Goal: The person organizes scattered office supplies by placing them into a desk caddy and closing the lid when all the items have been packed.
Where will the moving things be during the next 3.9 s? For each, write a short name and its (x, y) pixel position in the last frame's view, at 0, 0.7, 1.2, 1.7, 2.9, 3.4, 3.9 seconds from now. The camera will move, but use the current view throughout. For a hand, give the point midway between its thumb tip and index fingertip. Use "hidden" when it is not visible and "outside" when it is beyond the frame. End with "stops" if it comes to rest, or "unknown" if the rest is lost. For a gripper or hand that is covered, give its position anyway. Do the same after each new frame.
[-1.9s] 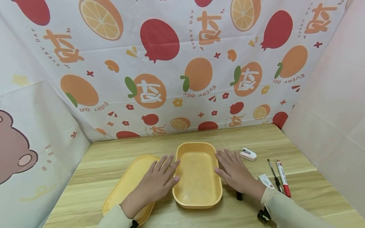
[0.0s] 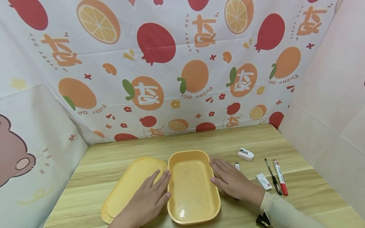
white marker with red cap: (281, 177) (281, 177) (281, 177) (281, 177) (282, 176) (277, 173) (260, 168)
right hand: (202, 170) (234, 156) (258, 158) (267, 163) (271, 167) (265, 162) (249, 158)

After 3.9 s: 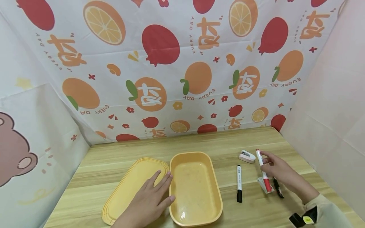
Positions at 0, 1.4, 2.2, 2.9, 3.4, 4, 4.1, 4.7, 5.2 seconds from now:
white marker with red cap: (263, 170) (215, 173) (196, 179) (187, 187) (186, 191) (177, 194) stops
right hand: (251, 160) (204, 163) (184, 169) (176, 177) (174, 181) (173, 180) (173, 180) (170, 177) (171, 176)

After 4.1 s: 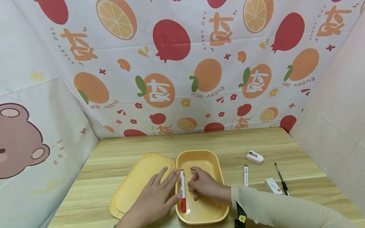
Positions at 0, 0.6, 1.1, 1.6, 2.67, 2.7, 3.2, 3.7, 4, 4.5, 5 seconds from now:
white marker with black cap: (246, 182) (246, 182) (246, 182) (246, 182) (246, 182) (246, 182) (246, 182) (246, 182) (254, 189) (251, 187) (246, 181)
right hand: (179, 177) (177, 174) (178, 173) (184, 173) (215, 158) (217, 157) (228, 160) (232, 168) (232, 170) (233, 171) (228, 168)

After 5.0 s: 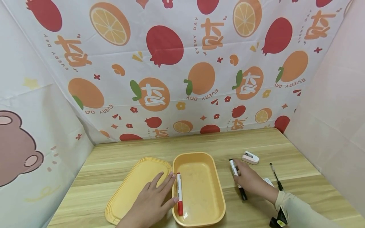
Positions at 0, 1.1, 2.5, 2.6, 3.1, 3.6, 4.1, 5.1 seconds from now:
white marker with black cap: (238, 179) (213, 183) (189, 194) (185, 195) stops
right hand: (224, 169) (198, 170) (177, 182) (177, 182) (175, 183) (170, 181) (169, 183) (186, 177)

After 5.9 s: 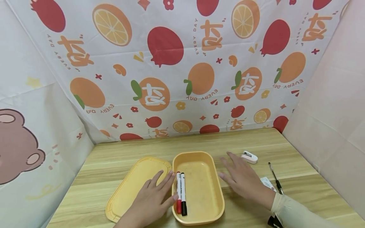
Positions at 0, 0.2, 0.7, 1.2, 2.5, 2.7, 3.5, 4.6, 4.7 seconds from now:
black gel pen: (277, 181) (277, 181) hidden hidden (278, 180) (278, 179) (267, 168) (232, 165) (228, 167)
right hand: (211, 166) (219, 163) (235, 159) (250, 159) (266, 171) (266, 170) (255, 160) (220, 157) (215, 159)

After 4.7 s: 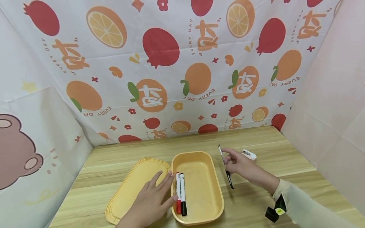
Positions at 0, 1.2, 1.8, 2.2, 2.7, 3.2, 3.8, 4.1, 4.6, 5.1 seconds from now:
black gel pen: (226, 167) (191, 192) (188, 193) stops
right hand: (214, 159) (179, 185) (179, 184) (179, 180) (179, 170) (191, 161) (207, 158) (213, 157) (222, 157) (232, 155)

